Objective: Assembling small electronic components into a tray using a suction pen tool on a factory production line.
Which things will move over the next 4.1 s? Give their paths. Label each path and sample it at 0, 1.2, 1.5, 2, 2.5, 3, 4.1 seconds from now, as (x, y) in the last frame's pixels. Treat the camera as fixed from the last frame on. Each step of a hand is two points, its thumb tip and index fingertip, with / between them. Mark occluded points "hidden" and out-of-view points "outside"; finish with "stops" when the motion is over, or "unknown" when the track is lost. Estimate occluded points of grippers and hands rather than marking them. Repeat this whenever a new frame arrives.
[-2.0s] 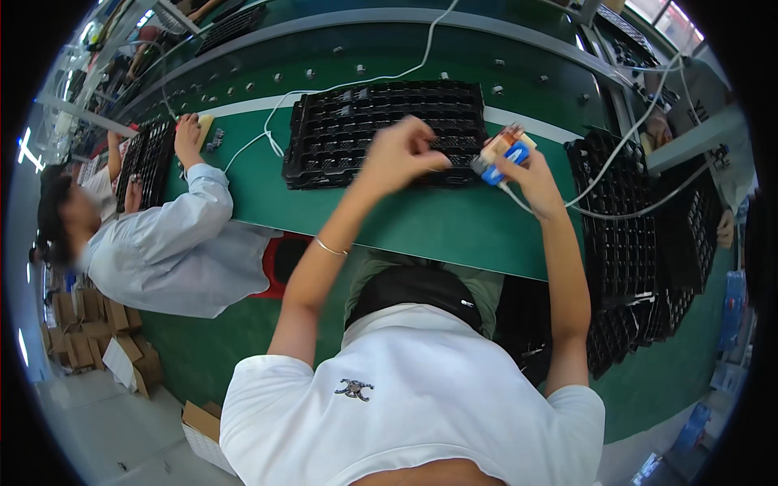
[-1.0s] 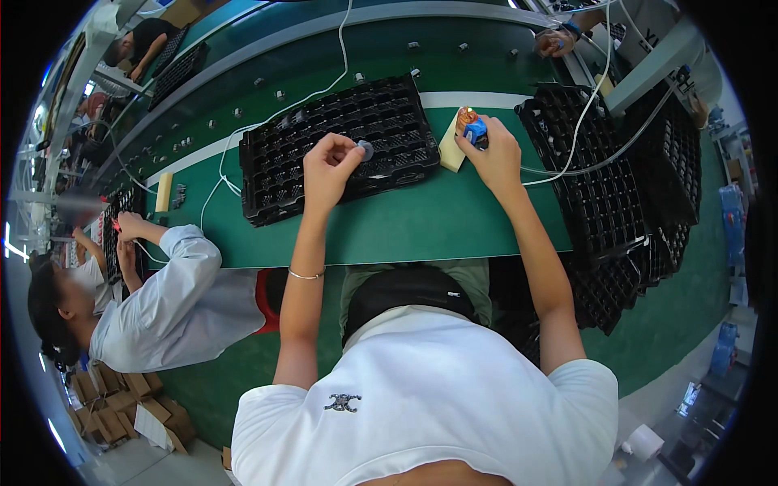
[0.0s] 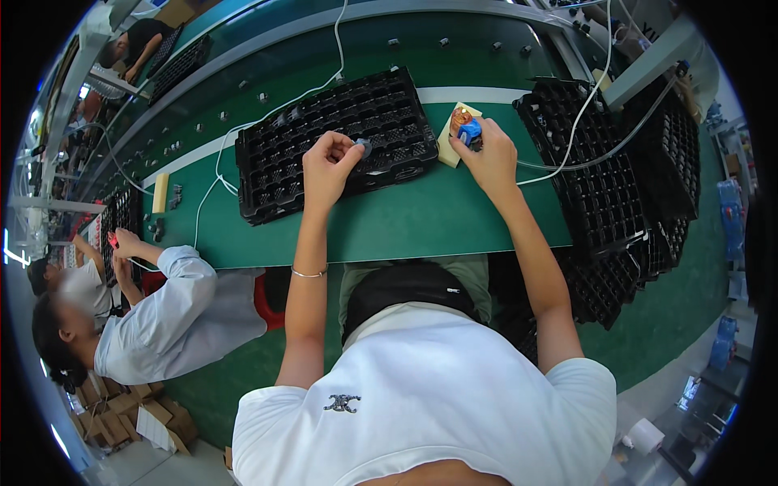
blue and orange corded tool: (467, 129) (442, 46) (424, 91) (455, 148) (446, 157) (494, 120) (471, 123)
small grey plug component: (362, 147) (349, 150) (372, 150) (425, 166) (422, 176) hidden hidden
left hand: (360, 147)/(352, 149) (353, 157)/(342, 148) (370, 158)/(370, 130) (427, 176)/(420, 157) (424, 185)/(413, 166) (282, 114)/(257, 133) (345, 150)/(342, 143)
right hand: (453, 138)/(470, 126) (440, 57)/(452, 48) (409, 95)/(420, 83) (455, 144)/(440, 134) (443, 159)/(429, 145) (481, 122)/(492, 108) (462, 136)/(475, 116)

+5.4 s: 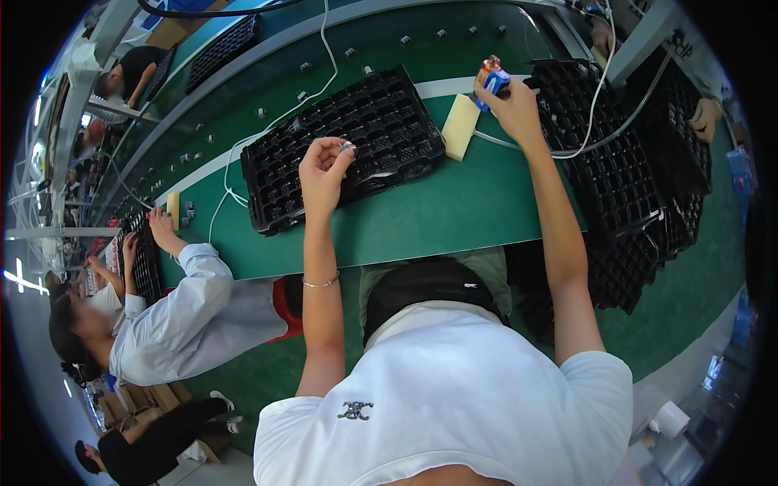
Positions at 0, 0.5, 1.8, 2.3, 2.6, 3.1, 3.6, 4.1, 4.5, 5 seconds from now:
blue and orange corded tool: (492, 80) (535, 78) (433, 164) (444, 165) (445, 176) (487, 111) (477, 116) (475, 109) (466, 45) (456, 31)
small grey plug component: (346, 147) (347, 153) (397, 170) (415, 189) (422, 195) hidden hidden hidden hidden hidden
small grey plug component: hidden hidden hidden hidden hidden hidden (291, 118) (321, 138) (361, 202) (348, 198)
left hand: (348, 148)/(346, 142) (348, 154)/(343, 146) (405, 178)/(404, 155) (418, 202)/(404, 181) (429, 212)/(409, 188) (306, 123)/(282, 141) (295, 120)/(282, 130) (332, 147)/(315, 146) (364, 210)/(356, 198) (353, 208)/(345, 187)
right hand: (474, 96)/(491, 94) (519, 86)/(531, 76) (422, 174)/(423, 141) (434, 170)/(424, 148) (438, 181)/(424, 165) (470, 118)/(483, 99) (464, 124)/(477, 106) (464, 120)/(476, 98) (452, 55)/(458, 38) (448, 37)/(454, 18)

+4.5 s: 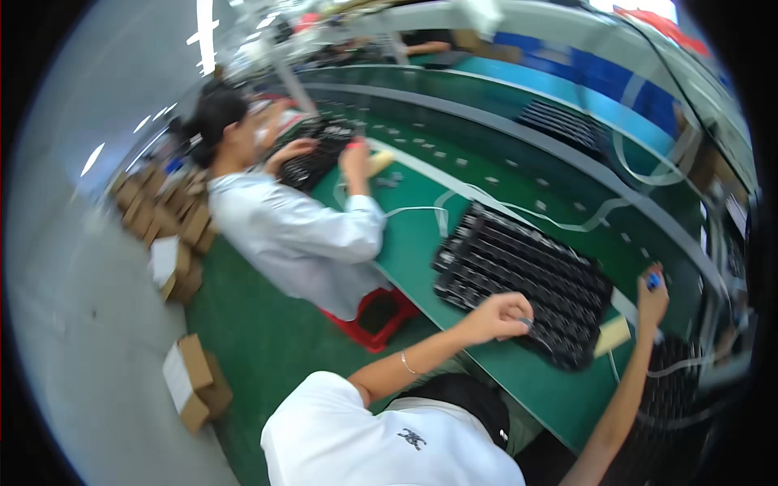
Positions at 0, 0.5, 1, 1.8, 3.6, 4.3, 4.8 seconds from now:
blue and orange corded tool: (653, 279) (656, 263) (608, 344) (607, 354) (631, 347) (628, 322) (623, 330)
stack of empty black trays: (525, 279) (525, 279) (525, 279) (525, 279) (527, 284) (429, 179) (433, 210)
small grey plug component: (525, 323) (524, 314) (584, 347) (584, 355) hidden hidden hidden
left hand: (523, 330)/(525, 317) (521, 322)/(528, 306) (574, 359)/(580, 341) (574, 367)/(579, 348) (503, 328)/(523, 298) (424, 298)/(405, 270) (415, 321)/(406, 286)
right hand: (640, 278)/(653, 269) (649, 264)/(662, 253) (610, 344)/(615, 323) (609, 354)/(606, 334) (623, 343)/(638, 332) (617, 325)/(627, 325) (613, 335)/(623, 335)

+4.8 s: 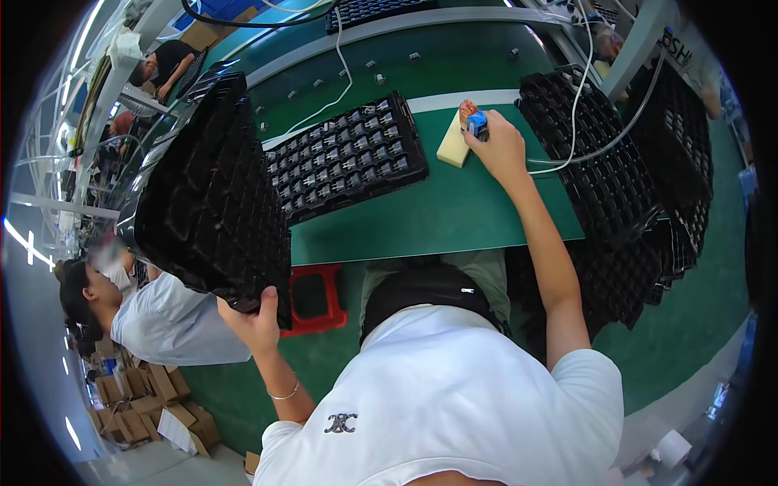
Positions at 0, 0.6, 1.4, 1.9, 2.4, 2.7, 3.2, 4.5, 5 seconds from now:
blue and orange corded tool: (474, 120) (475, 113) (471, 118) (469, 113) (552, 59) (594, 72) (603, 72) (471, 189) (476, 189)
stack of empty black trays: (213, 200) (230, 186) (249, 178) (251, 179) (248, 187) (251, 179) (248, 178) (363, 157) (648, 346)
left hand: (268, 285)/(239, 269) (282, 277)/(256, 260) (296, 273)/(265, 249) (300, 271)/(271, 260) (294, 278)/(267, 256) (295, 272)/(269, 253) (307, 278)/(270, 253) (341, 270)/(302, 250) (602, 346)/(608, 351)
right hand: (468, 132)/(479, 124) (469, 126)/(482, 120) (465, 131)/(478, 123) (463, 125)/(474, 116) (540, 72)/(556, 64) (586, 83)/(597, 71) (592, 83)/(608, 78) (492, 185)/(479, 160) (652, 426)/(663, 406)

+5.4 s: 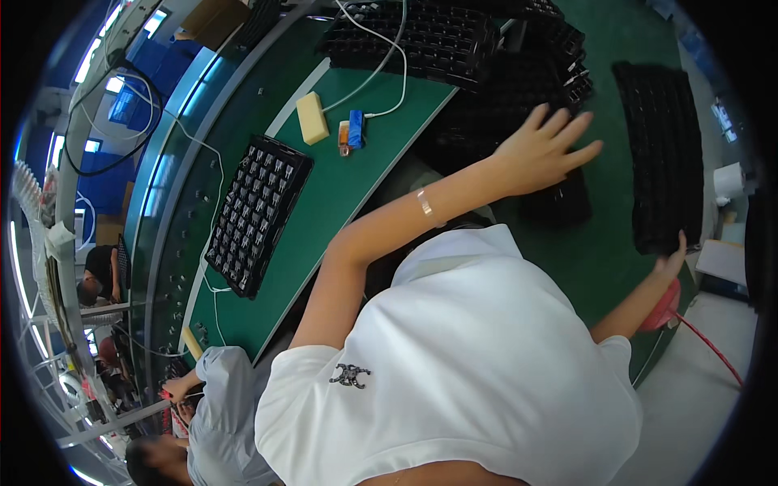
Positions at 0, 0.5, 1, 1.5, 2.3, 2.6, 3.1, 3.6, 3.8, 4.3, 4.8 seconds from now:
stack of empty black trays: (661, 156) (593, 216) (601, 212) (581, 179) (581, 179) (584, 183) (584, 181) (587, 182) (586, 184) (586, 188) (568, 189)
left hand: (563, 166)/(594, 144) (347, 214)/(335, 196) (334, 219)/(315, 204) (336, 221)/(318, 205) (354, 198)/(346, 168) (333, 207)/(334, 166) (334, 206)/(334, 165) (327, 211)/(331, 168) (324, 212)/(328, 168) (322, 211)/(326, 169) (326, 210)/(332, 166)
right hand: (680, 230)/(677, 222) (600, 245)/(594, 251) (602, 242)/(596, 254) (591, 228)/(580, 242) (544, 235)/(539, 246) (559, 231)/(552, 246) (572, 217)/(563, 236) (570, 212)/(559, 231) (571, 213)/(560, 230) (571, 219)/(565, 225) (549, 233)/(548, 237)

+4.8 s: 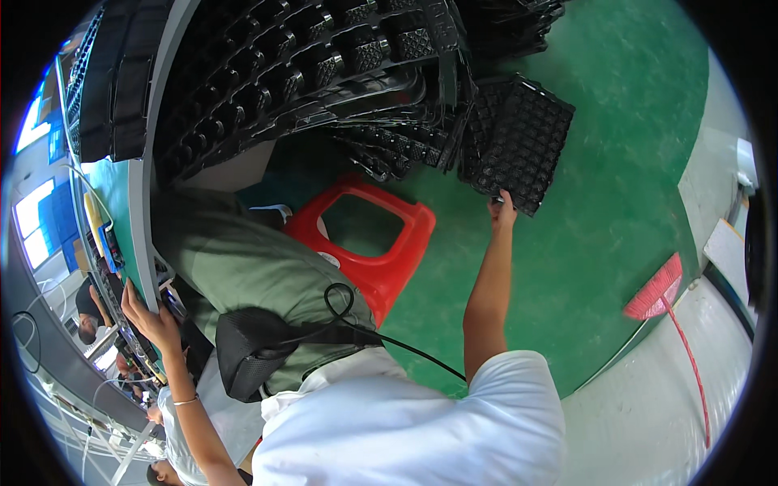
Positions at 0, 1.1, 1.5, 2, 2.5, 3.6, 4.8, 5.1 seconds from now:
stack of empty black trays: (526, 145) (508, 131) (517, 135) (523, 136) (501, 130) (466, 164) hidden hidden
left hand: (153, 308)/(128, 280) (153, 306)/(127, 279) (153, 307)/(127, 278) (153, 304)/(128, 279) (154, 307)/(128, 279) (174, 284)/(146, 271) (304, 256)/(316, 246) (289, 257)/(301, 248)
right hand: (504, 191)/(504, 193) (510, 178)/(504, 181) (504, 180)/(498, 182) (501, 178)/(503, 181) (493, 175)/(491, 181) (383, 188)/(387, 179) (55, 257)/(55, 254) (64, 205)/(67, 203)

